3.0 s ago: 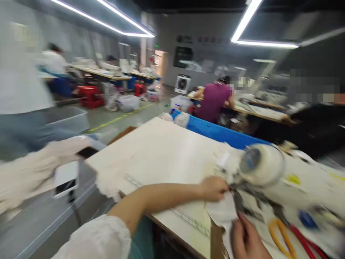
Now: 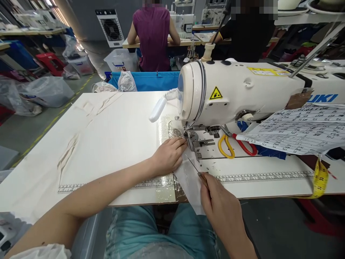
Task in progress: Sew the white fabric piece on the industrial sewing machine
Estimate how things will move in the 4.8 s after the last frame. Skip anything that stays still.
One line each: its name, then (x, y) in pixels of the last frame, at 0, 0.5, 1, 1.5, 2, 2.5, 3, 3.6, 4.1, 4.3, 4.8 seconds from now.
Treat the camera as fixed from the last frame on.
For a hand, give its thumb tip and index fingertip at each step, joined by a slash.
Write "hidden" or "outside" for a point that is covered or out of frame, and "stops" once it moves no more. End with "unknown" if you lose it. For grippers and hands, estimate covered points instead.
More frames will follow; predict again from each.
white fabric piece: (189, 178) (189, 177) (186, 166) (181, 161) (183, 158) (176, 142) (173, 135) (172, 131) stops
wooden-handled awl: (201, 175) (197, 172) (195, 166) (196, 167) (207, 172) (222, 171) (222, 172) (220, 171) (189, 170) (189, 170) (203, 201)
left hand: (183, 155)/(188, 145) (186, 158)/(189, 148) (186, 158)/(189, 148) (180, 147)/(184, 141) (186, 159)/(188, 149) (187, 161)/(188, 151) (188, 165)/(189, 153) (188, 158)/(188, 146) (183, 153)/(185, 146) (183, 152)/(185, 145) (180, 149)/(185, 141)
right hand: (207, 183)/(200, 175) (203, 178)/(197, 172) (199, 172)/(194, 167) (193, 169)/(191, 165) (202, 174)/(200, 169) (213, 171)/(211, 168) (213, 172)/(212, 168) (211, 172)/(216, 163) (186, 165)/(182, 160) (186, 163)/(183, 158) (186, 165)/(184, 156)

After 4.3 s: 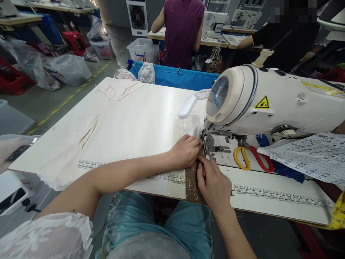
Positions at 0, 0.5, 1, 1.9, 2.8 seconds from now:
wooden-handled awl: (204, 171) (212, 204) (221, 240) (192, 219) (193, 214)
left hand: (198, 152)/(200, 147) (195, 149)/(200, 143) (194, 148)/(203, 144) (185, 156)/(194, 153) (184, 155)/(196, 153)
right hand: (202, 164)/(199, 158) (201, 166)/(200, 157) (214, 236)/(210, 238) (191, 222)/(187, 218) (190, 216)/(188, 210)

